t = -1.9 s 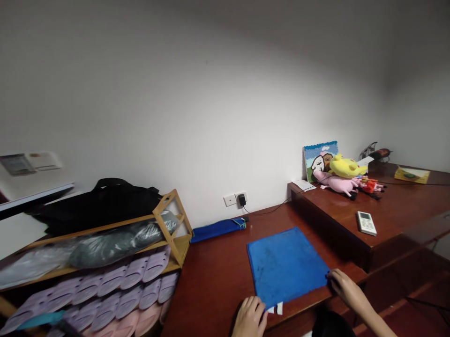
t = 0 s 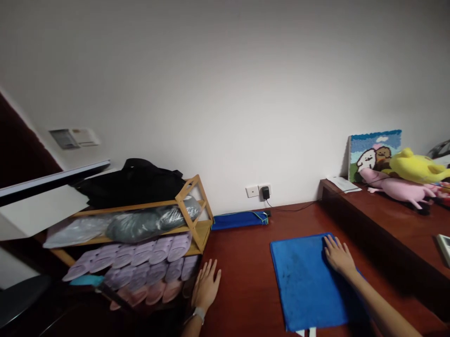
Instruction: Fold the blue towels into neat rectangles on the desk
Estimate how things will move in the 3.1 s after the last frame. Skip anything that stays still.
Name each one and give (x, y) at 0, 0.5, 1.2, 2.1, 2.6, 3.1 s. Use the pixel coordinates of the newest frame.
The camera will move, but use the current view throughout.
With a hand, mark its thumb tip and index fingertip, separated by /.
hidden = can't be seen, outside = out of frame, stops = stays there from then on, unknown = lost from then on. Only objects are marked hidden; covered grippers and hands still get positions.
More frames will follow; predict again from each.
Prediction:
light blue towel with white tags: (309, 281) (321, 276) (320, 277) (316, 243) (313, 233) (310, 224)
right hand: (326, 251)/(324, 240) (311, 282)/(311, 265) (299, 287)/(301, 268) (303, 249)/(304, 237) unknown

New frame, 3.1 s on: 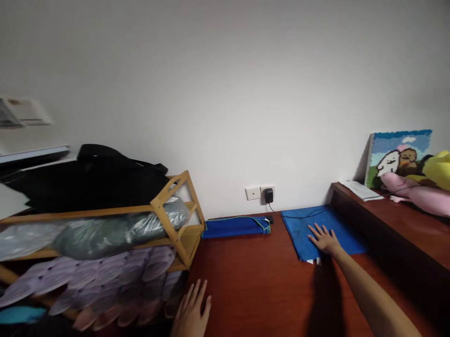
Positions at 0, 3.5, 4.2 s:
dark blue towel with green trim: (236, 227) outside (273, 319)
left hand: (207, 299)/(205, 281) outside outside
right hand: (310, 236)/(309, 227) outside outside

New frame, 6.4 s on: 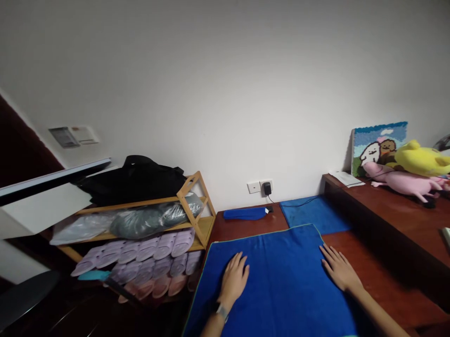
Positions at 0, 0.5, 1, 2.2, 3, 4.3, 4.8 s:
dark blue towel with green trim: (271, 284) (269, 278) (268, 278) (267, 275) (267, 275) (269, 276) (271, 278)
left hand: (247, 266)/(247, 257) (251, 248)/(248, 238) unknown
right hand: (323, 261)/(320, 247) (322, 260)/(320, 246) (277, 252)/(275, 239) (275, 245)/(273, 233) (303, 234)/(304, 225) stops

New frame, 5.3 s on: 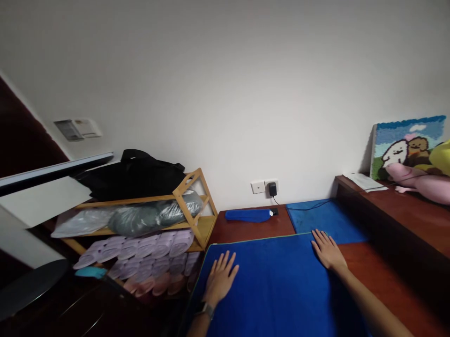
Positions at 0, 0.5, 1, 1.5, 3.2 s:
left hand: (238, 268)/(236, 254) (224, 271)/(221, 257) unknown
right hand: (313, 244)/(312, 232) (305, 247)/(307, 235) (302, 269)/(303, 254) (288, 290)/(287, 267) (355, 299)/(350, 278)

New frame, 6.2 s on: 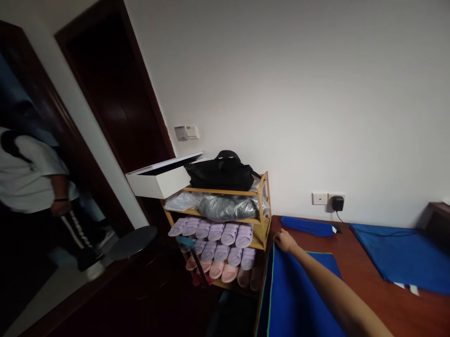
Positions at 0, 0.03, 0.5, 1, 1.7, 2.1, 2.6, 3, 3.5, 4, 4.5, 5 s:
dark blue towel with green trim: (304, 300) (303, 298) (302, 304) (287, 308) outside (339, 308) (327, 310) (323, 309) (330, 316) (336, 308) (331, 301) (325, 290)
right hand: (276, 239)/(273, 240) (275, 240)/(273, 241) (273, 246)/(271, 247) (333, 230)/(327, 230) outside (401, 285)/(392, 279) outside/(379, 309) outside/(409, 331) (406, 297)/(397, 285) (373, 294)/(367, 276) (358, 278)/(359, 265) (346, 262)/(348, 251)

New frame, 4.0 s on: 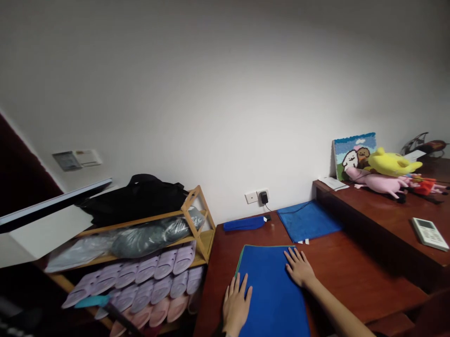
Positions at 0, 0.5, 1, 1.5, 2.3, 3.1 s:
dark blue towel with green trim: (271, 290) (268, 285) (264, 277) (263, 282) (264, 282) (266, 295)
left hand: (249, 289)/(246, 275) (252, 260)/(250, 250) (255, 253)/(253, 244) (250, 253)/(247, 245) (261, 263)/(258, 253) (244, 267)/(241, 257)
right hand: (287, 265)/(285, 252) (280, 257)/(282, 246) (273, 248)/(275, 238) (274, 248)/(276, 238) (274, 248)/(276, 238) (280, 280)/(281, 265)

